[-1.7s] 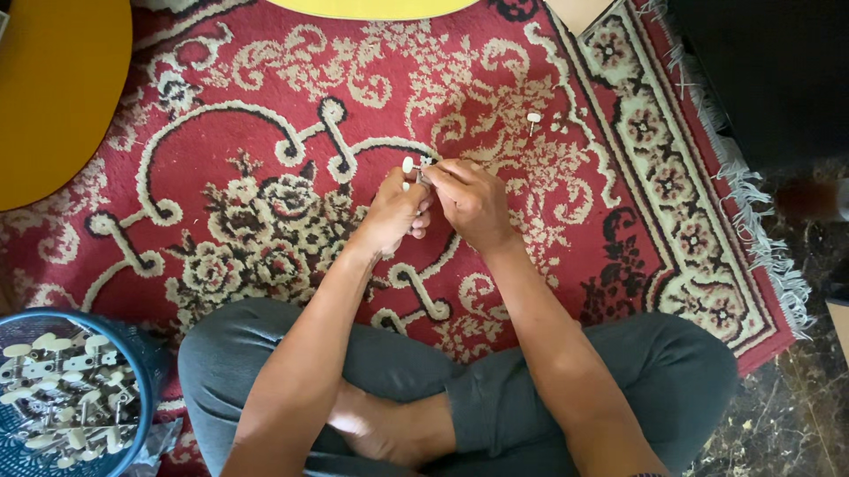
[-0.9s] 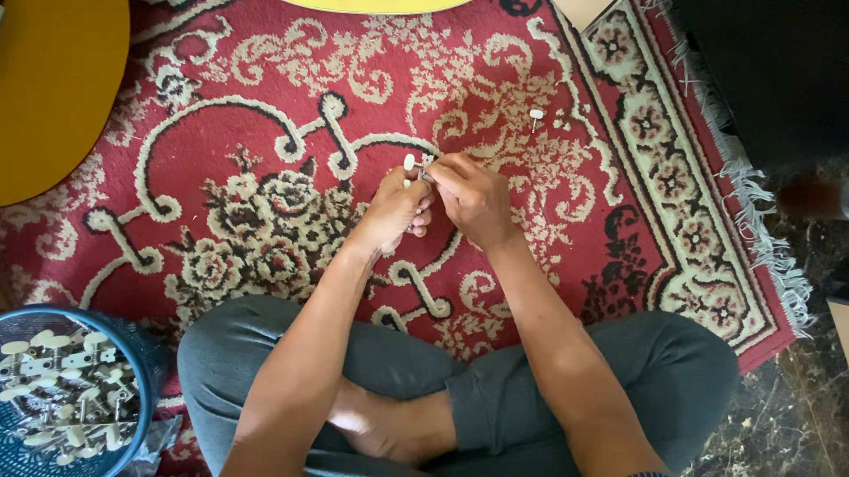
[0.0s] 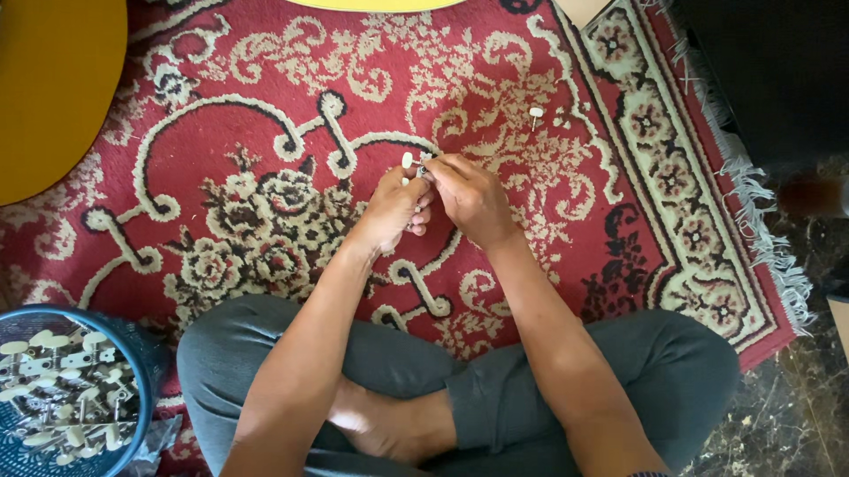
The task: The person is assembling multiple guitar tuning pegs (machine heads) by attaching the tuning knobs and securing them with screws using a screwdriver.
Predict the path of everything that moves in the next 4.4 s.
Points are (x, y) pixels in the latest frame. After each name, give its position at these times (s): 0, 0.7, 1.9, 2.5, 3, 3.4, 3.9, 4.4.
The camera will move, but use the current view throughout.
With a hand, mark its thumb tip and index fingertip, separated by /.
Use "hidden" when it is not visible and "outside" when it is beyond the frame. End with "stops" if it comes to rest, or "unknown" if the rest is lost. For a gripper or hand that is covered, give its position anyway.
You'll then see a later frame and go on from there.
metal guitar tuning machine with white knobs: (418, 168) (416, 165) (409, 163) (410, 163) (406, 160) (400, 158) (397, 157) (392, 155)
screwdriver with American flag handle: hidden (486, 235) (448, 167) (447, 170) (442, 168) stops
left hand: (428, 183)/(434, 177) (425, 181)/(424, 173) (418, 184)/(418, 173) (415, 183)/(417, 173) (409, 177)/(400, 168) (402, 174)/(393, 165) (397, 168)/(387, 160) (394, 167)/(385, 152)
right hand: (434, 174)/(423, 168) (471, 228)/(494, 215) (471, 171)/(451, 163) (465, 181)/(456, 167) (450, 182)/(450, 167) (460, 187)/(455, 163) (456, 191)/(456, 160) (445, 190)/(457, 160)

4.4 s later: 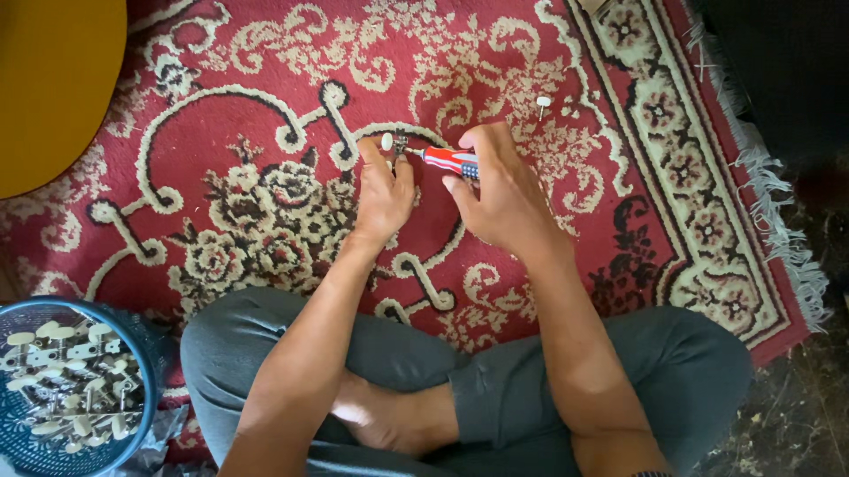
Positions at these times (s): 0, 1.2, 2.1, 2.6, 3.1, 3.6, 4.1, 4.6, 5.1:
left hand: (399, 157)/(389, 143) (392, 164)/(375, 152) (393, 158)/(380, 147) (392, 157)/(382, 146) (391, 160)/(380, 148) (388, 162)/(377, 154) (390, 158)/(378, 149) stops
right hand: (449, 181)/(461, 150) (455, 170)/(457, 157) (466, 161)/(460, 163) (461, 161)/(465, 147) (466, 177)/(470, 148) (463, 167)/(466, 156) (464, 160)/(461, 159) (464, 152)/(460, 152) (460, 170)/(473, 135)

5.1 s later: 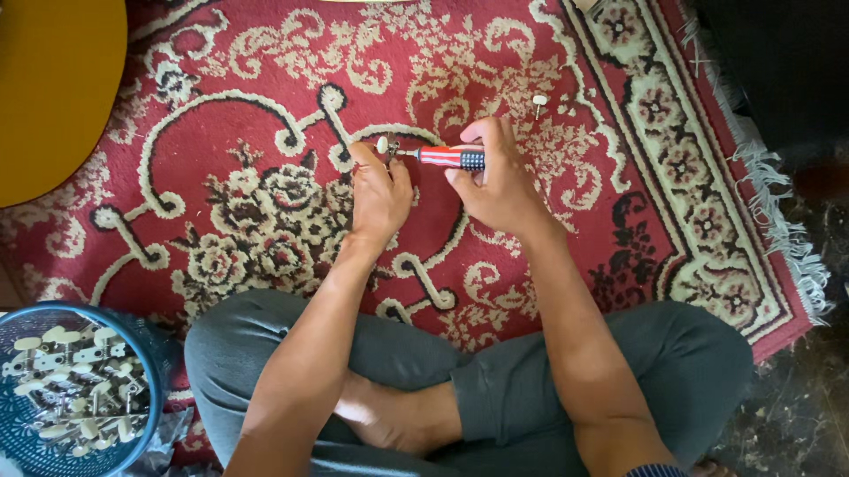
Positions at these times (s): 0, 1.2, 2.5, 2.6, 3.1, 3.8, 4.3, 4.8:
metal guitar tuning machine with white knobs: (389, 148) (405, 152) (427, 170) (426, 170) (423, 168) (420, 168) (407, 155) (386, 150)
left hand: (394, 161)/(380, 151) (412, 167)/(409, 166) (437, 189)/(445, 186) (436, 187)/(443, 186) (435, 184)/(439, 185) (433, 186)/(438, 181) (419, 175)/(423, 172) (411, 158)/(388, 142)
right hand: (456, 169)/(468, 134) (439, 159)/(433, 132) (448, 154)/(426, 120) (445, 161)/(433, 127) (450, 156)/(440, 126) (444, 159)/(437, 133) (457, 159)/(432, 117) (447, 173)/(440, 156)

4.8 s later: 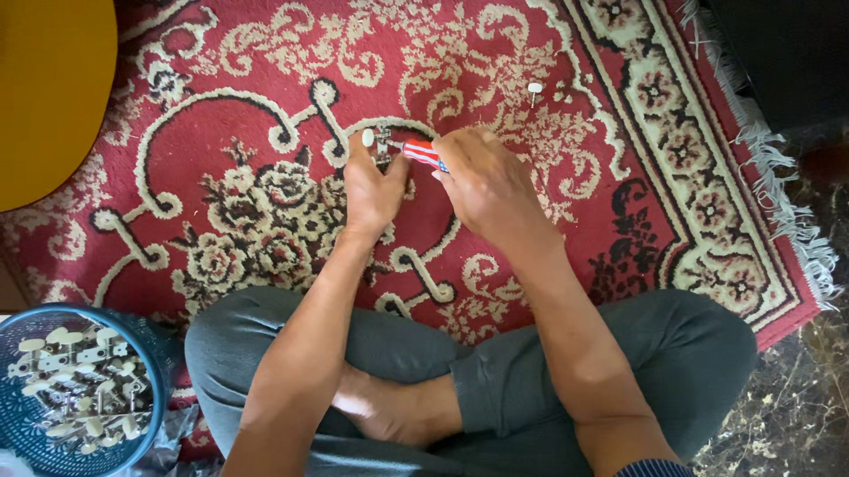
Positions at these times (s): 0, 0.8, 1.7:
metal guitar tuning machine with white knobs: (379, 144) (367, 149) (374, 170)
screwdriver with American flag handle: (422, 152) (401, 180) (404, 218)
left hand: (405, 152)/(381, 136) (388, 144)/(379, 133) (394, 165)/(385, 156)
right hand: (439, 166)/(431, 149) (398, 199)/(416, 194) (397, 231)/(413, 226)

